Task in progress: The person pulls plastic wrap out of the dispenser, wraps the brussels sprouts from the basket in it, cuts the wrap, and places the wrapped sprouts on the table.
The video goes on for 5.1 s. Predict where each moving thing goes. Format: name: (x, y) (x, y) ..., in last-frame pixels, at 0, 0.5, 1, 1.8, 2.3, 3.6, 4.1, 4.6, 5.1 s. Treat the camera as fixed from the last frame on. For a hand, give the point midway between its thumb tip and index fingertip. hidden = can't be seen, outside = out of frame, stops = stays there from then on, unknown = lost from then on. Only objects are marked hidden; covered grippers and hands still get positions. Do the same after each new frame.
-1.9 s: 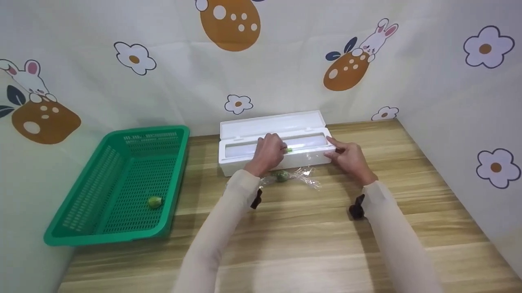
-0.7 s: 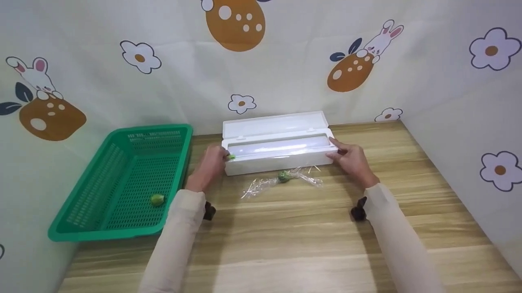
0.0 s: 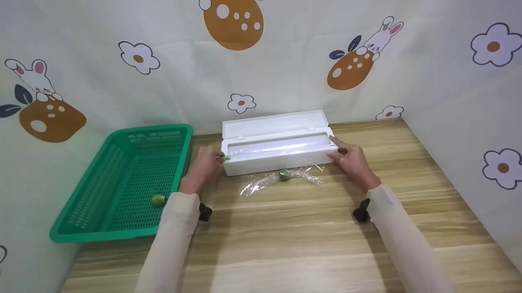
cut strip of plastic wrap: (282, 164) (282, 164) (281, 163) (279, 164) (276, 161) (280, 183) (285, 191) (281, 194) (284, 186)
left hand: (220, 161) (221, 174) (234, 171) (232, 176) (229, 174) (235, 202) (243, 188) (280, 187) (280, 186)
right hand: (325, 147) (342, 154) (321, 160) (327, 161) (325, 151) (332, 188) (337, 172) (297, 179) (285, 182)

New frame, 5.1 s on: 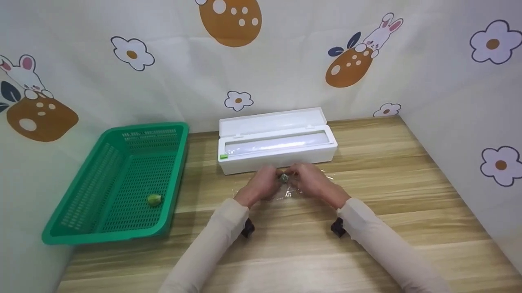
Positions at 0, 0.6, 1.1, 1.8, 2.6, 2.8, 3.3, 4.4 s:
cut strip of plastic wrap: (285, 187) (285, 188) (283, 182) (289, 190) (281, 193) (284, 190) (288, 183) (288, 176)
right hand: (283, 181) (282, 186) (279, 184) (286, 188) (281, 191) (284, 189) (288, 192) (285, 184)

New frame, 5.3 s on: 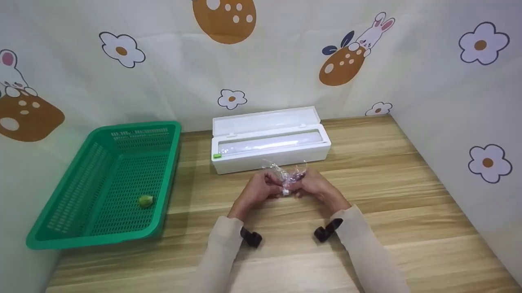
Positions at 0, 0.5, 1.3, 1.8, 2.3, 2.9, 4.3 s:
cut strip of plastic wrap: (285, 181) (283, 179) (281, 188) (280, 189) (283, 191) stops

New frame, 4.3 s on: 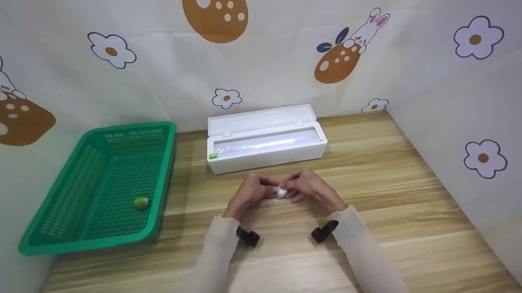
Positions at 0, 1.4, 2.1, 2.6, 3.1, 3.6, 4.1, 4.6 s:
brussels sprout: (281, 192) (282, 190) (281, 192) (281, 191) (280, 191) (277, 180) (263, 178) (242, 186)
cut strip of plastic wrap: (281, 193) (282, 190) (281, 192) (281, 192) (280, 191) (277, 180) (263, 179) (242, 187)
left hand: (276, 189) (276, 189) (274, 190) (276, 192) (275, 190) (270, 183) (255, 178) (235, 186)
right hand: (278, 189) (281, 195) (280, 190) (281, 191) (280, 190) (277, 180) (263, 175) (243, 187)

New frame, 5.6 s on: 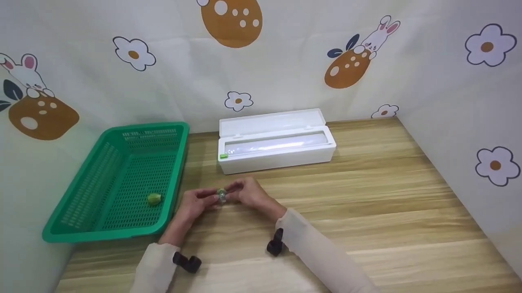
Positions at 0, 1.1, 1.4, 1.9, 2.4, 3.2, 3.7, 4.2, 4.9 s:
left hand: (214, 195) (215, 197) (214, 198) (214, 188) (228, 162) (236, 150) (235, 153) stops
right hand: (222, 196) (223, 200) (225, 198) (256, 188) (299, 150) (311, 142) stops

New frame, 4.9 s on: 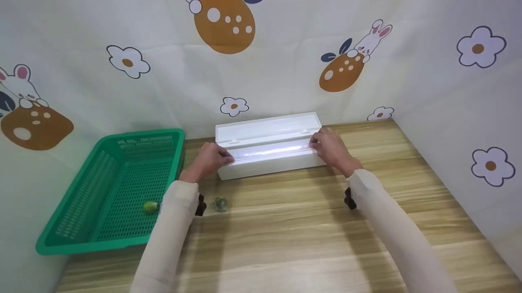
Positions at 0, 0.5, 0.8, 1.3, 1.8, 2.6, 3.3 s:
long sheet of plastic wrap: (272, 151) (271, 152) (271, 151) (270, 147) (269, 140) (270, 128) (270, 113)
left hand: (229, 162) (229, 162) (229, 162) (226, 149) (224, 138) (219, 113) (212, 83)
right hand: (308, 149) (306, 151) (307, 150) (307, 142) (308, 129) (314, 107) (324, 75)

